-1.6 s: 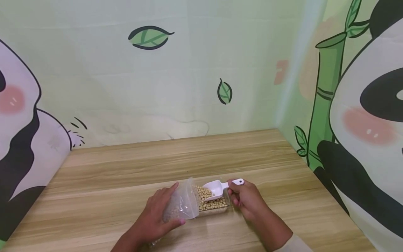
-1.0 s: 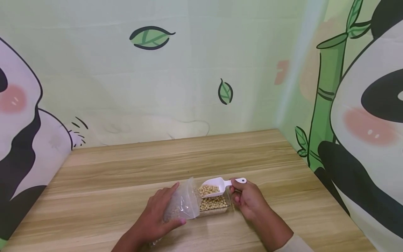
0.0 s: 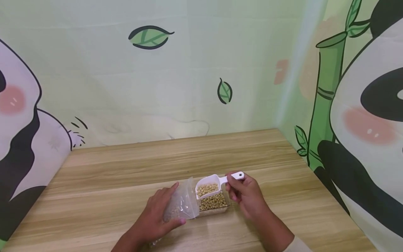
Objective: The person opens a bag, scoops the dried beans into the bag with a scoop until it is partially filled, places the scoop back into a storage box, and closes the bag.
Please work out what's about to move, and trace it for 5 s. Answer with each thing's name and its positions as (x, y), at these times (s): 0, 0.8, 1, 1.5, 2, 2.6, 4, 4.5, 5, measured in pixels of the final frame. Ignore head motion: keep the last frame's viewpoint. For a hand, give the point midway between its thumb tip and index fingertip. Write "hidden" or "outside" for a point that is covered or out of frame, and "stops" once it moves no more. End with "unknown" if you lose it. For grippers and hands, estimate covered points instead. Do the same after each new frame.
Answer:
white plastic scoop: (216, 184) (217, 184) (223, 181) (226, 183) (221, 189) (221, 191) (219, 187) (220, 184) (211, 185)
right hand: (222, 173) (223, 173) (227, 171) (223, 174) (216, 184) (220, 179) (227, 175) (227, 172) (217, 176)

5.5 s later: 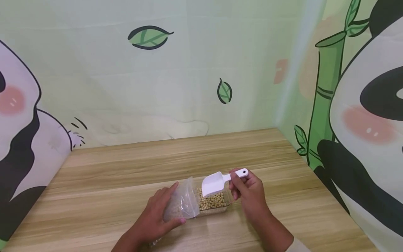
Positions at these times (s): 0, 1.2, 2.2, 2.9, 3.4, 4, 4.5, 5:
white plastic scoop: (220, 181) (221, 189) (219, 191) (219, 187) (220, 182) (211, 186) (213, 184) (227, 179)
right hand: (225, 171) (219, 178) (223, 180) (225, 177) (229, 173) (216, 177) (219, 175) (228, 171)

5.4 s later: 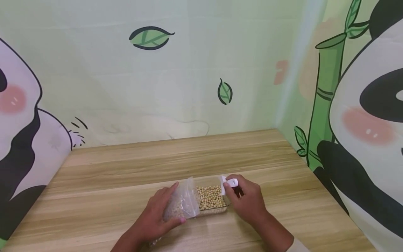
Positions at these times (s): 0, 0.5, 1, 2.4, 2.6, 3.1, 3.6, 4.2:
white plastic scoop: (227, 183) (221, 190) (220, 191) (218, 187) (220, 184) (214, 184) (212, 185) (225, 182)

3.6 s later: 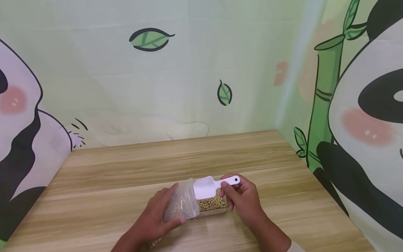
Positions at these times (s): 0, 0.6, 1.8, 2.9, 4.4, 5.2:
white plastic scoop: (212, 185) (225, 183) (217, 194) (215, 192) (208, 186) (223, 183)

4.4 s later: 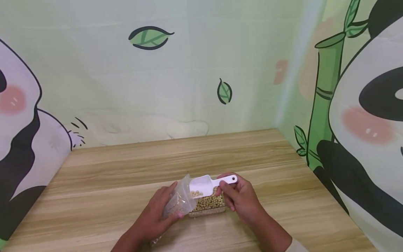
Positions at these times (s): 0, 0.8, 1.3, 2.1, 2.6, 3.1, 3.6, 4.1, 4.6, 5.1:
white plastic scoop: (208, 185) (223, 182) (221, 187) (219, 191) (217, 192) (216, 191) (219, 184) (208, 185) (211, 184) (222, 183)
right hand: (215, 176) (223, 173) (217, 181) (221, 179) (222, 181) (223, 181) (228, 174) (216, 176) (217, 176) (221, 176)

